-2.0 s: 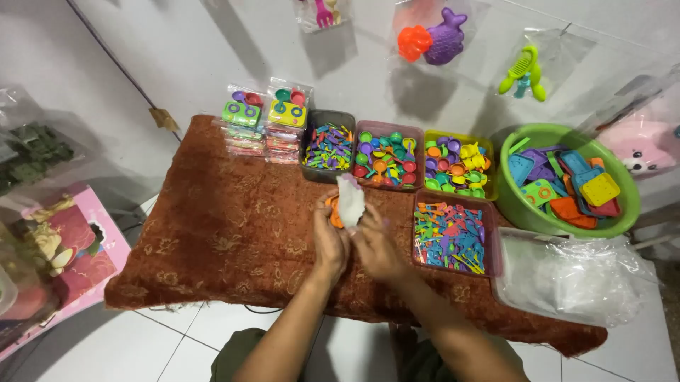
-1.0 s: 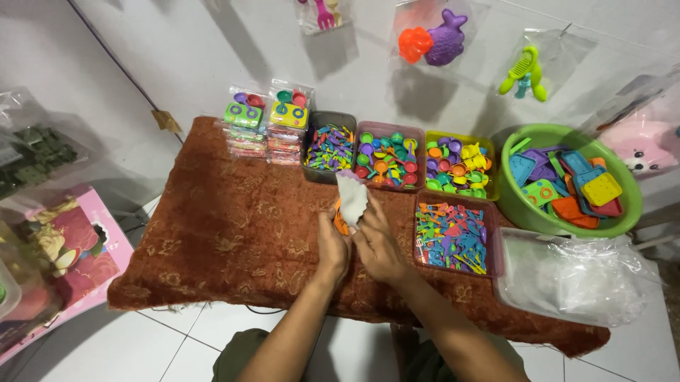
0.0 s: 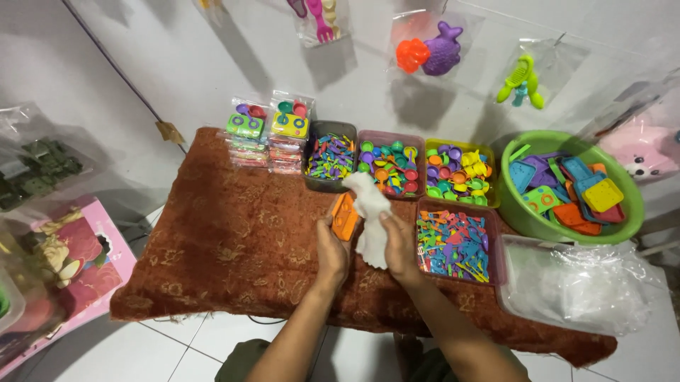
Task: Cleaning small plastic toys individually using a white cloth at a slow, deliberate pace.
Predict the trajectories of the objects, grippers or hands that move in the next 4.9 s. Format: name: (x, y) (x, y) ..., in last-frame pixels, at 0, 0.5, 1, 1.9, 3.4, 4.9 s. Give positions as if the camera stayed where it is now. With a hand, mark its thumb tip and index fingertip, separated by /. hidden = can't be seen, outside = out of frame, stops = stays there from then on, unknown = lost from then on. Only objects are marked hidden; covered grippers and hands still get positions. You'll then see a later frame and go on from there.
white cloth: (371, 218) (363, 200) (381, 211) (360, 208) (357, 220) (353, 236)
left hand: (334, 211)/(345, 198) (345, 225)/(348, 201) (337, 211)/(343, 192) (325, 200)/(350, 201) stops
right hand: (379, 218)/(366, 222) (356, 230)/(357, 225) (393, 209)/(383, 203) (358, 227)/(364, 231) (360, 242)/(355, 241) (345, 255)/(345, 247)

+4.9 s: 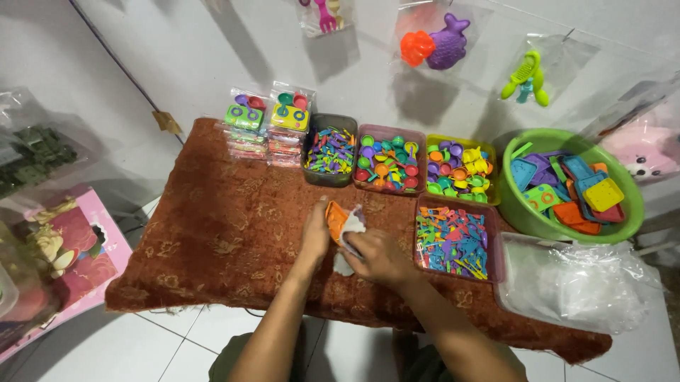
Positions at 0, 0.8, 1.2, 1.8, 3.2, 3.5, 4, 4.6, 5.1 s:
white cloth: (352, 231) (338, 275) (344, 274) (350, 249) (352, 245) (362, 236) (366, 232) (359, 228) (355, 228)
orange toy stove: (336, 221) (334, 212) (342, 213) (339, 217) (354, 214) (355, 220) (352, 223) stops
left hand: (329, 196)/(339, 205) (316, 192)/(341, 189) (364, 216)/(355, 185) (335, 199)/(349, 189) (349, 204)/(364, 203) (349, 206)/(364, 206) (356, 207)/(368, 212) (338, 200)/(362, 203) (337, 199)/(359, 199)
right hand: (343, 251)/(343, 242) (337, 258)/(337, 246) (343, 247)/(344, 246) (357, 244)/(352, 224) (370, 232)/(366, 201) (369, 225)/(369, 207) (369, 228)/(368, 211) (361, 217)/(360, 214) (357, 224)/(358, 219)

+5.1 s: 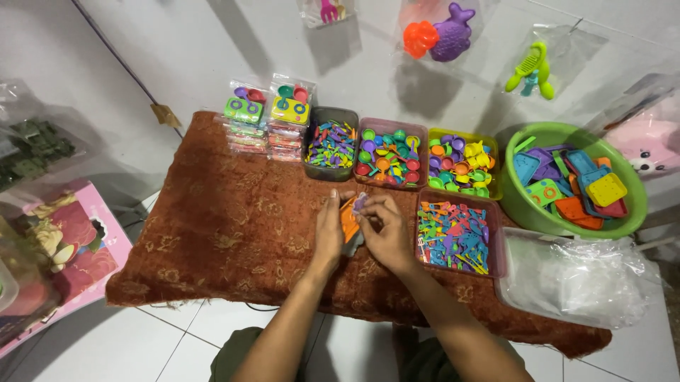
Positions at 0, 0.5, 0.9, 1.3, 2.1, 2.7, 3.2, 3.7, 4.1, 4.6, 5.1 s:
white cloth: (357, 223) (360, 222) (358, 206) (359, 228) (350, 232) (349, 233) (395, 191) (374, 204) (335, 201) (363, 210) (359, 216)
orange toy stove: (348, 219) (348, 228) (343, 222) (352, 228) (345, 216) (345, 217) (341, 216) (354, 236) (365, 254) stops
left hand: (339, 194)/(361, 194) (334, 192)/(360, 195) (327, 191)/(355, 193) (341, 197)/(366, 198) (326, 194)/(357, 193) (329, 191)/(359, 192) (357, 209)/(342, 206) (379, 218)/(372, 216) (365, 198)/(358, 191) (348, 205)/(344, 200) (361, 218)/(359, 216)
right hand: (359, 219)/(360, 214) (351, 223)/(348, 219) (348, 231)/(344, 222) (355, 218)/(355, 210) (354, 231)/(349, 229) (352, 232)/(348, 230) (432, 187)/(437, 195) (421, 193)/(423, 197) (441, 176)/(443, 174) (439, 178)/(440, 185) (376, 203)/(376, 204)

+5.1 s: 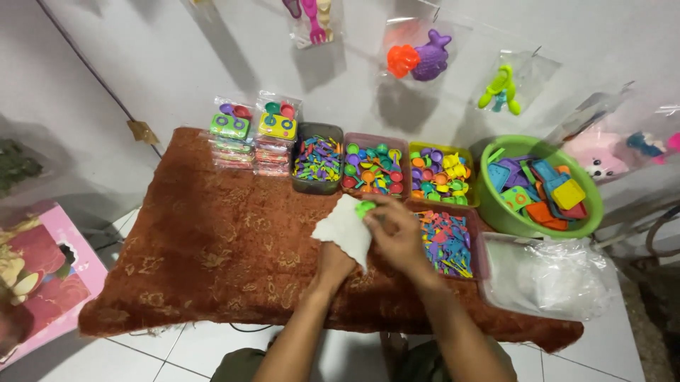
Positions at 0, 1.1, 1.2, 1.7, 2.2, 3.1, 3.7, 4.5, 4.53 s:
white cloth: (345, 229) (341, 212) (345, 214) (361, 216) (342, 223) (345, 222) (352, 228) (341, 219) (341, 219)
small green toy pot: (364, 209) (345, 215) (351, 218) (372, 227) (357, 228) hidden hidden hidden hidden
left hand: (347, 232)/(345, 230) (346, 231)/(350, 226) (348, 229)/(351, 224) (357, 223)/(361, 220) (347, 221)/(351, 218) (346, 223)/(345, 211) (355, 233)/(353, 219) (335, 231)/(338, 225) (334, 229)/(338, 223)
right hand: (365, 216)/(365, 217) (351, 227)/(357, 211) (356, 221)/(360, 213) (369, 223)/(372, 224) (363, 222)/(362, 224) (362, 225)/(360, 212) (370, 217)/(370, 214) (358, 221)/(375, 204) (360, 220)/(371, 210)

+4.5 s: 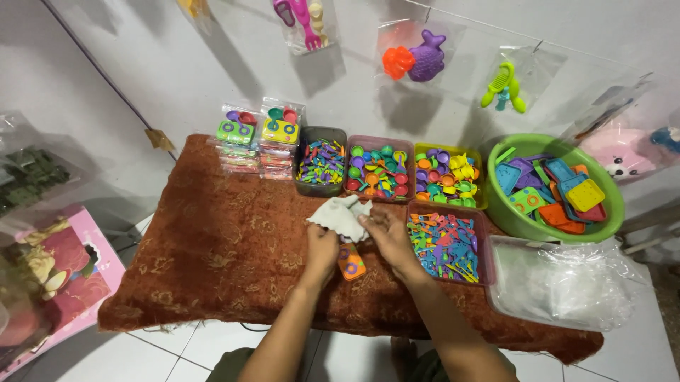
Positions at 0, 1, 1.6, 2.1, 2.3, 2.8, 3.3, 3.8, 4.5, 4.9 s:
white cloth: (341, 218) (343, 220) (341, 235) (347, 316) (347, 343) (350, 379) (343, 376) outside outside outside
small green toy pot: hidden hidden hidden hidden (375, 350) outside outside outside outside outside
left hand: (335, 227)/(338, 221) (349, 225)/(351, 217) (342, 246)/(341, 231) (350, 320)/(349, 294) (355, 353)/(352, 318) (363, 381)/(357, 351) outside/(358, 354) (364, 381)/(354, 345) outside/(365, 361) outside/(359, 352)
right hand: (358, 219)/(372, 209) (358, 223)/(355, 228) (365, 243)/(357, 230) (370, 342)/(364, 319) (367, 376)/(388, 334) outside outside outside outside outside

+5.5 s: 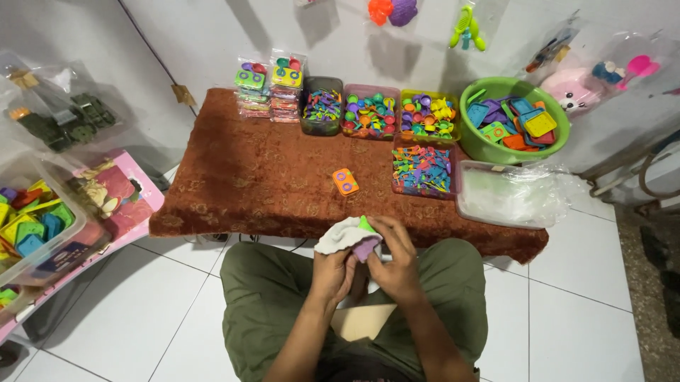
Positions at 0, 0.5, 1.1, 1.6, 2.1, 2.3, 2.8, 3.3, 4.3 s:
white cloth: (347, 238) (351, 238) (357, 237) (377, 247) (366, 254) (358, 243) (363, 254) (367, 224) (355, 252)
small green toy pot: (365, 224) (352, 224) (367, 232) (358, 234) (352, 229) (345, 234) (351, 233) (350, 230) (350, 235)
left hand: (357, 237)/(349, 220) (366, 238)/(352, 215) (357, 248)/(350, 214) (355, 238)/(356, 223) (355, 237)/(352, 217) (340, 223)/(348, 241) (356, 242)/(350, 223) (354, 242)/(352, 240) (342, 236)/(350, 241)
right hand: (373, 248)/(369, 220) (369, 252)/(362, 219) (372, 232)/(377, 226) (368, 249)/(377, 228) (369, 243)/(369, 226) (366, 248)/(359, 239) (379, 237)/(377, 228) (359, 250)/(354, 239) (361, 238)/(352, 233)

